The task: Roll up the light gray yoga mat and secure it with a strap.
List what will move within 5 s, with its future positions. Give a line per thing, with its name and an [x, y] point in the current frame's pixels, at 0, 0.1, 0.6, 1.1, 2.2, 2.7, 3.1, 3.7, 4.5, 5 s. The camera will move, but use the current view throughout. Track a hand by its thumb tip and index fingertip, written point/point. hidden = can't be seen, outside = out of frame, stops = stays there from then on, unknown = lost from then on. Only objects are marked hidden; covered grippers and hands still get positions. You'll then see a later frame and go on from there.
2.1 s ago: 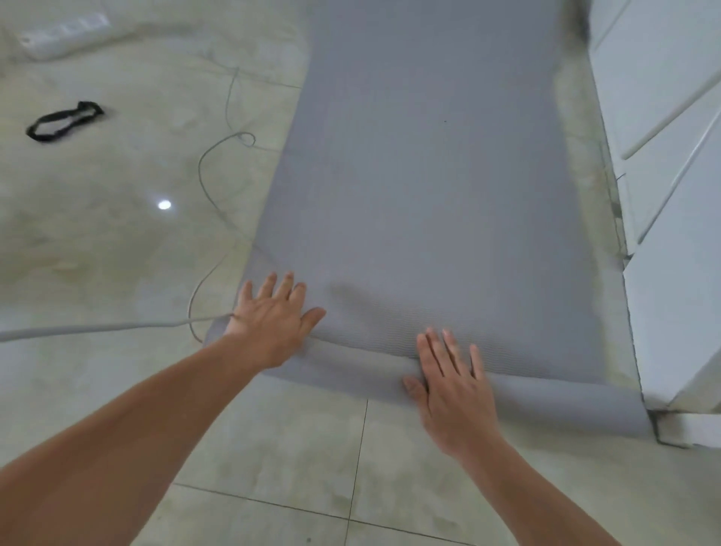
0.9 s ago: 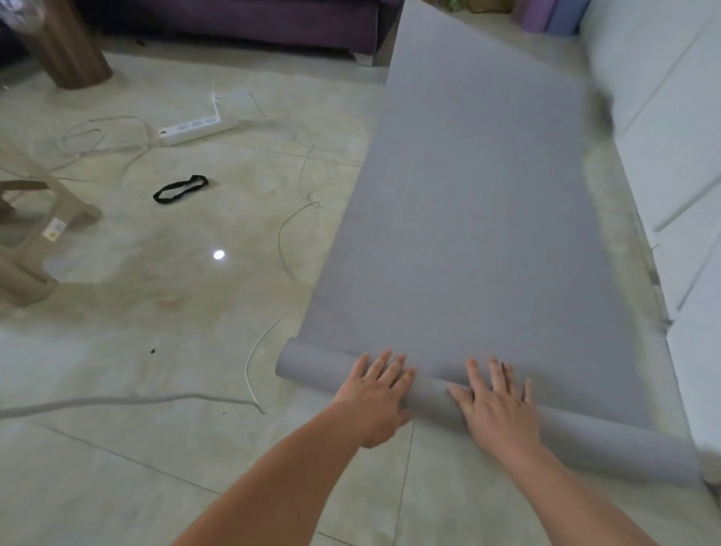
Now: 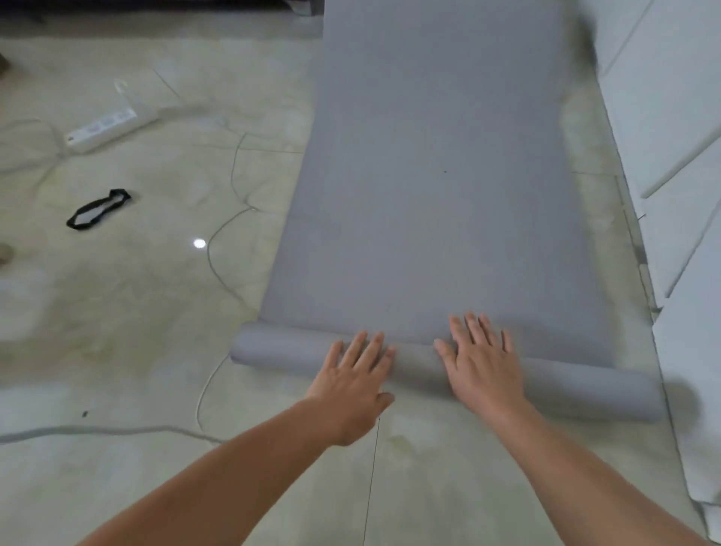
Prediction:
light gray yoga mat: [442, 225] [439, 216] [422, 169] [428, 157] [421, 76] [423, 61] [428, 42] [432, 72] [433, 75] [443, 100]
left hand: [390, 388]/[389, 342] [384, 376]/[384, 331] [391, 295]/[395, 272] [411, 277]/[403, 263] [412, 167]/[406, 168] [419, 107]/[414, 103] [401, 137]/[417, 84] [394, 153]/[408, 136] [421, 158]/[433, 139] [416, 172]/[432, 135]
right hand: [438, 342]/[452, 322] [438, 322]/[454, 306] [440, 307]/[454, 302] [453, 228]/[469, 214] [438, 151]/[450, 150] [437, 157]/[447, 129] [436, 111]/[450, 89] [467, 150]/[450, 130] [452, 156]/[455, 132] [450, 151]/[454, 143]

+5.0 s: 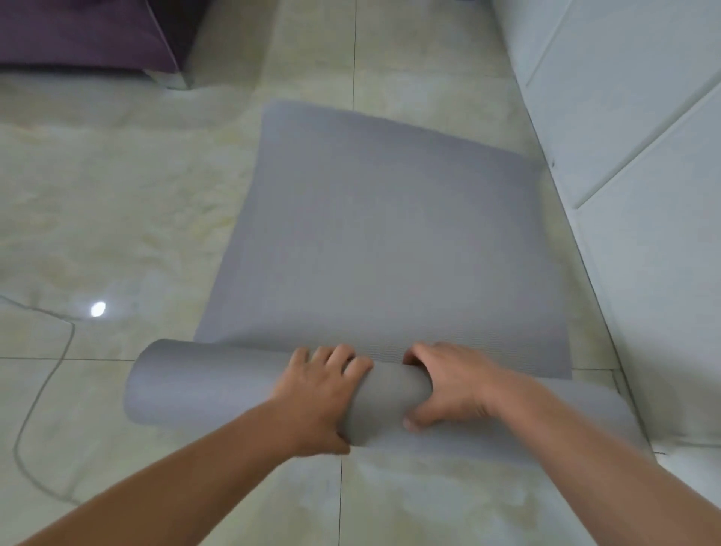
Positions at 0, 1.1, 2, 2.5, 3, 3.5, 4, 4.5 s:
light gray yoga mat: [383, 298] [375, 250] [399, 287] [403, 273] [413, 291] [678, 285] hidden hidden
left hand: [351, 447]/[370, 359] [390, 305]/[376, 248] [399, 307]/[387, 274] [371, 308]/[394, 223] [383, 305]/[428, 240] [532, 183]/[528, 173] unknown
right hand: [403, 419]/[405, 365] [419, 326]/[400, 257] [427, 327]/[446, 271] [435, 299]/[428, 240] [457, 356]/[464, 257] [620, 142]/[577, 242] unknown

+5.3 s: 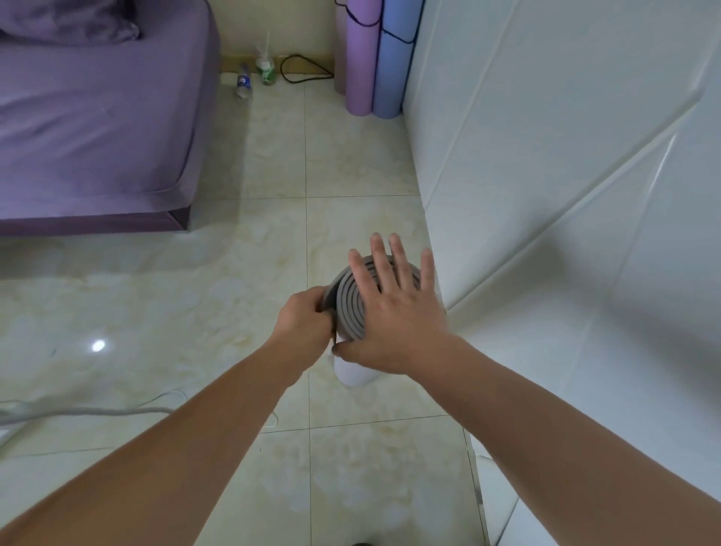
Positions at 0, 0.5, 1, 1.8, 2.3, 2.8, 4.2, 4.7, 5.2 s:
light gray yoga mat: [366, 315] [361, 303] [375, 308] [391, 397] outside outside outside outside outside
left hand: [333, 323]/[354, 302] [346, 308]/[346, 318] [362, 298]/[350, 297] [396, 371]/[393, 337] outside outside outside outside outside
right hand: [330, 343]/[353, 247] [329, 339]/[354, 241] [382, 262]/[394, 226] [413, 396]/[437, 348] outside outside outside outside outside

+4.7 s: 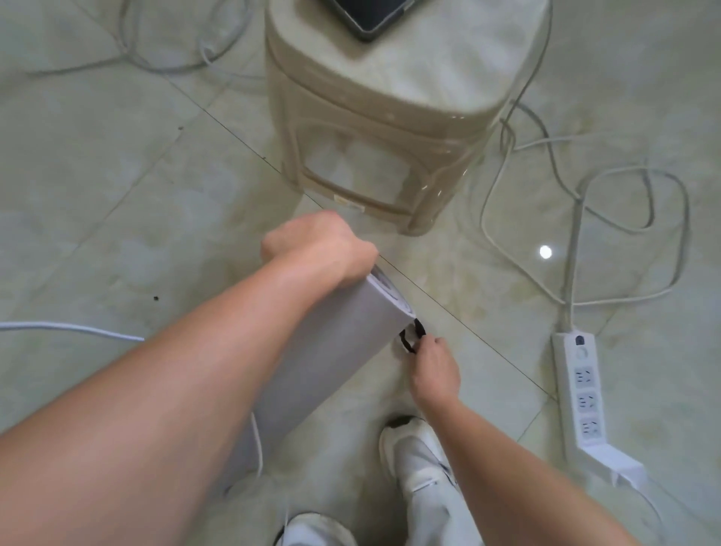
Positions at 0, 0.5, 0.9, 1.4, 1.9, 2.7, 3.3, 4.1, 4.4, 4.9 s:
light gray yoga mat: [310, 360] outside hidden hidden hidden hidden hidden hidden hidden hidden
black elastic strap: [412, 335] [189, 382] hidden hidden hidden hidden hidden hidden hidden hidden
left hand: [352, 252]/[334, 257] outside unknown
right hand: [421, 356]/[420, 355] [231, 373]/[199, 373] unknown

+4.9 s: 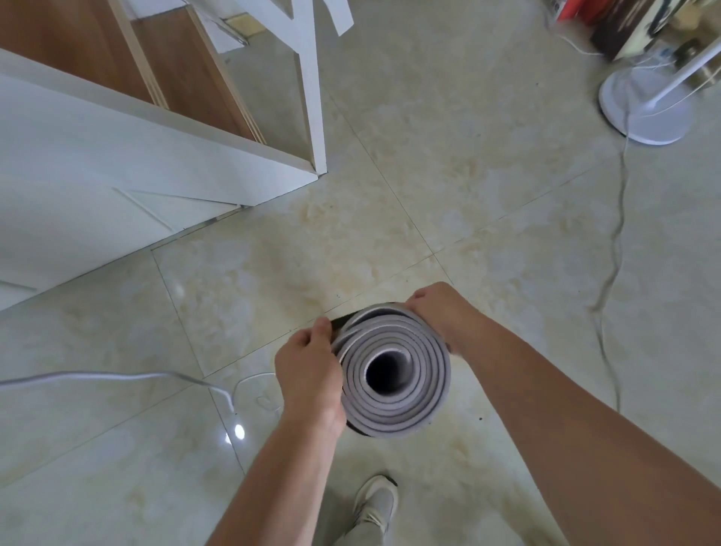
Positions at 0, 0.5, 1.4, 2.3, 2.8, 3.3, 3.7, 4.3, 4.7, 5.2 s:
light gray yoga mat: [390, 369] [390, 369] [390, 369] [390, 369] [382, 372] [385, 363] [386, 389] [409, 275] [413, 257] [332, 153]
black elastic strap: [341, 322] [365, 294] [400, 319] [394, 342] [386, 343] [391, 339] [391, 339] [391, 339] [391, 339] [370, 326]
left hand: [320, 319]/[342, 337] [346, 280]/[360, 300] [351, 293]/[359, 299] [363, 302]/[376, 291] [364, 286]/[388, 306] [376, 272]/[390, 287] [431, 221]/[436, 245] [365, 262]/[363, 283] [386, 264]/[389, 264] [358, 234]/[328, 223]
right hand: [396, 306]/[401, 314] [439, 330]/[437, 348] [456, 309]/[448, 317] [447, 338]/[447, 308] [433, 316]/[412, 301] [448, 298]/[423, 294] [489, 215]/[481, 207] [407, 233]/[428, 192] [410, 227]/[424, 188] [402, 239]/[409, 189]

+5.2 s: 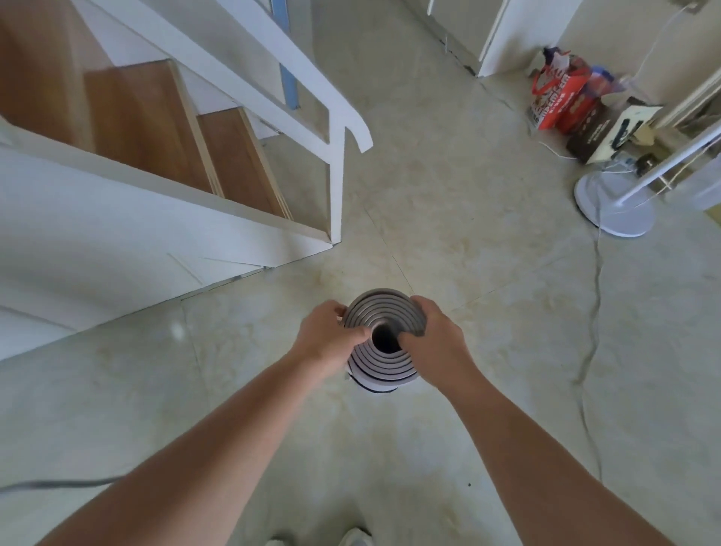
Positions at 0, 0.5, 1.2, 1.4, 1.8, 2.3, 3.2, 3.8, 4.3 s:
light gray yoga mat: [383, 340] outside hidden hidden hidden hidden hidden outside outside
left hand: [375, 330]/[354, 317] outside unknown
right hand: [406, 334]/[412, 296] outside unknown

